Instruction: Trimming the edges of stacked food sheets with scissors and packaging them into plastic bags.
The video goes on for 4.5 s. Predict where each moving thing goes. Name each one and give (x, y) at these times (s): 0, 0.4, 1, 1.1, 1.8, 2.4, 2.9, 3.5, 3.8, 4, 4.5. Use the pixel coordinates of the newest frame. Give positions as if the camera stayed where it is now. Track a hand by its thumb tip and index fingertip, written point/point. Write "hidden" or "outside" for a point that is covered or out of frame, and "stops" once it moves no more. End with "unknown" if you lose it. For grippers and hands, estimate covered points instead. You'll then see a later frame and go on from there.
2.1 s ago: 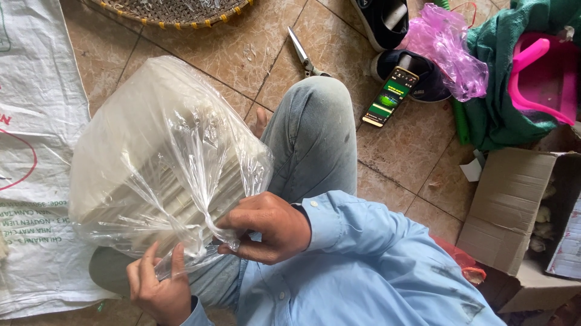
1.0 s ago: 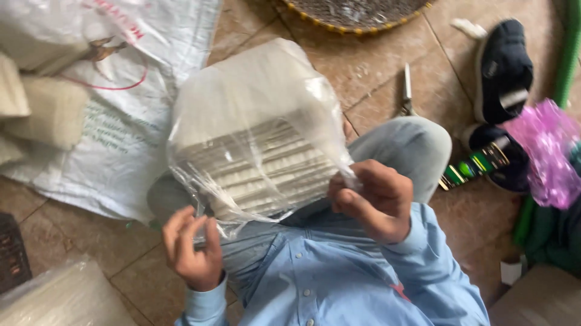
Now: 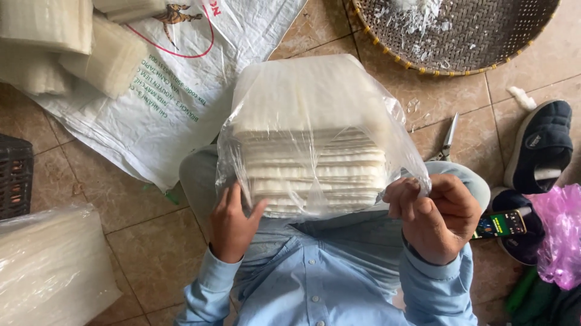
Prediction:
clear plastic bag of rice paper sheets: (313, 136) (308, 133) (284, 116) (281, 104) (284, 65) (293, 80) (299, 93) (299, 76) (300, 69) (307, 71) (307, 76)
left hand: (269, 200)/(237, 178) (212, 184)/(222, 182) (63, 1)/(82, 16) outside (211, 162)/(220, 178) (220, 206)/(228, 215) (195, 172)/(200, 178) (282, 148)/(277, 126) (270, 124)/(251, 101) (279, 136)/(255, 116) (263, 171)/(236, 151)
right hand: (425, 200)/(417, 191) (448, 162)/(435, 158) outside outside (410, 140)/(405, 146) (399, 177)/(398, 185) (401, 183)/(430, 176) (349, 104)/(370, 59) (337, 113)/(349, 95) (346, 114)/(371, 92) (348, 150)/(370, 145)

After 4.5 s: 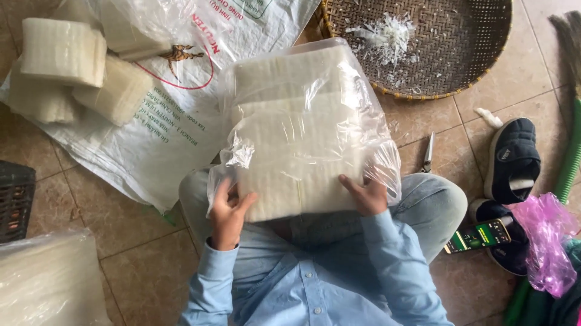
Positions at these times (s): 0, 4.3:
clear plastic bag of rice paper sheets: (298, 109) (367, 119)
thin stack of rice paper sheets: (298, 161) (319, 224)
right hand: (338, 173)/(357, 168) (299, 241)/(310, 205)

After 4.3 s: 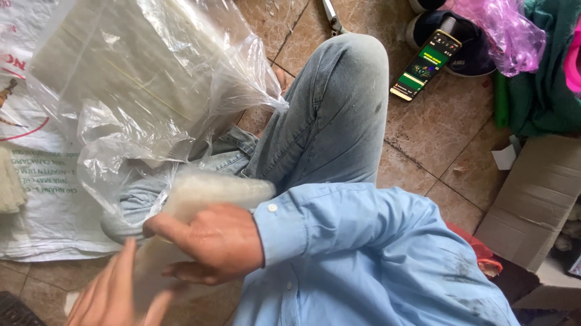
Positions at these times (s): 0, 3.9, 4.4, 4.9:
thin stack of rice paper sheets: (186, 231) hidden (159, 91) (147, 99)
right hand: (173, 266)/(154, 225) (322, 9)/outside (299, 12)/outside (199, 92)/(190, 58)

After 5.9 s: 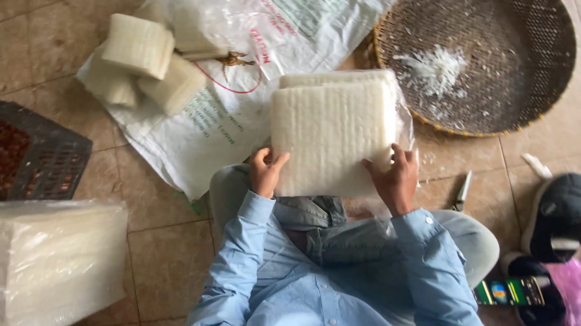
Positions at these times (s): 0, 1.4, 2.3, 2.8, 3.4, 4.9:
thin stack of rice paper sheets: (332, 138) (334, 141) (331, 136) (323, 131) (348, 134) (337, 131)
metal scissors: (461, 197) (461, 197) (461, 197) (463, 191) (376, 270) (343, 228)
left hand: (291, 154)/(271, 150) (285, 156)/(276, 139) (292, 153)/(285, 142) (283, 148)/(265, 141) (296, 156)/(295, 147) (303, 156)/(296, 147)
right hand: (363, 163)/(392, 144) (367, 164)/(397, 147) (526, 215)/(531, 215) (497, 262)/(495, 258) (383, 272)/(360, 264) (339, 239)/(344, 257)

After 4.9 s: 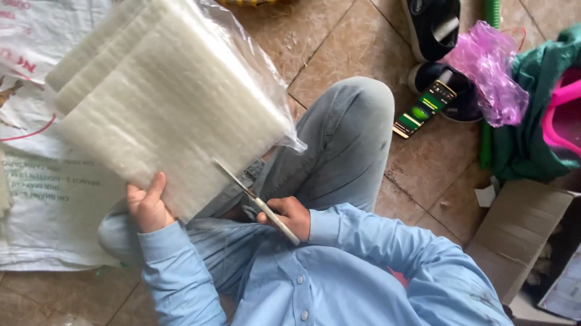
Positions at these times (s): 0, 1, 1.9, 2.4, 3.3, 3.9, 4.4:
thin stack of rice paper sheets: (172, 118) (197, 122) (164, 124) (187, 125) (196, 119) (194, 122) (186, 123)
metal scissors: (254, 199) (249, 189) (206, 171) (210, 154) (211, 143) (198, 134) (189, 126)
left hand: (162, 171)/(147, 167) (175, 180)/(162, 175) (156, 182)/(142, 175) (168, 179)/(154, 174) (180, 185)/(170, 163) (175, 184)/(168, 165) (172, 187)/(163, 167)
right hand: (255, 215)/(274, 222) (247, 202)/(259, 214) (219, 192)/(230, 200) (212, 173)/(231, 188) (216, 151)/(227, 169) (208, 152)/(220, 168) (196, 137)/(201, 153)

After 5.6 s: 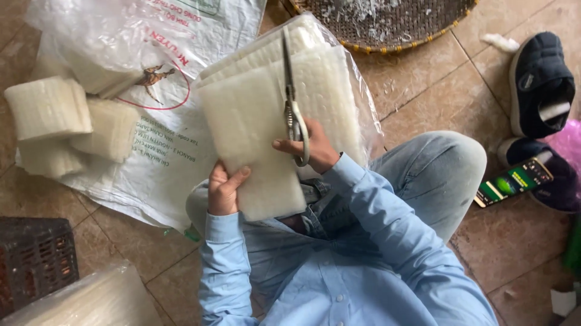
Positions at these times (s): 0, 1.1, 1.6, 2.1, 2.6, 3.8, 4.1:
thin stack of rice paper sheets: (252, 145) (257, 130) (263, 132) (260, 134) (262, 139) (241, 160) (230, 163)
metal scissors: (291, 104) (332, 180) (301, 174) (294, 177) (288, 171) (263, 148) (270, 144)
left hand: (244, 169)/(234, 154) (232, 160)/(215, 155) (237, 163)/(220, 158) (237, 163)/(220, 157) (237, 166)/(221, 160) (232, 166)/(220, 161) (224, 168)/(211, 162)
right hand: (277, 143)/(285, 134) (330, 195)/(336, 203) (300, 191)/(308, 194) (295, 190)/(314, 207) (290, 184)/(305, 199) (263, 153)/(281, 176) (272, 154)/(285, 170)

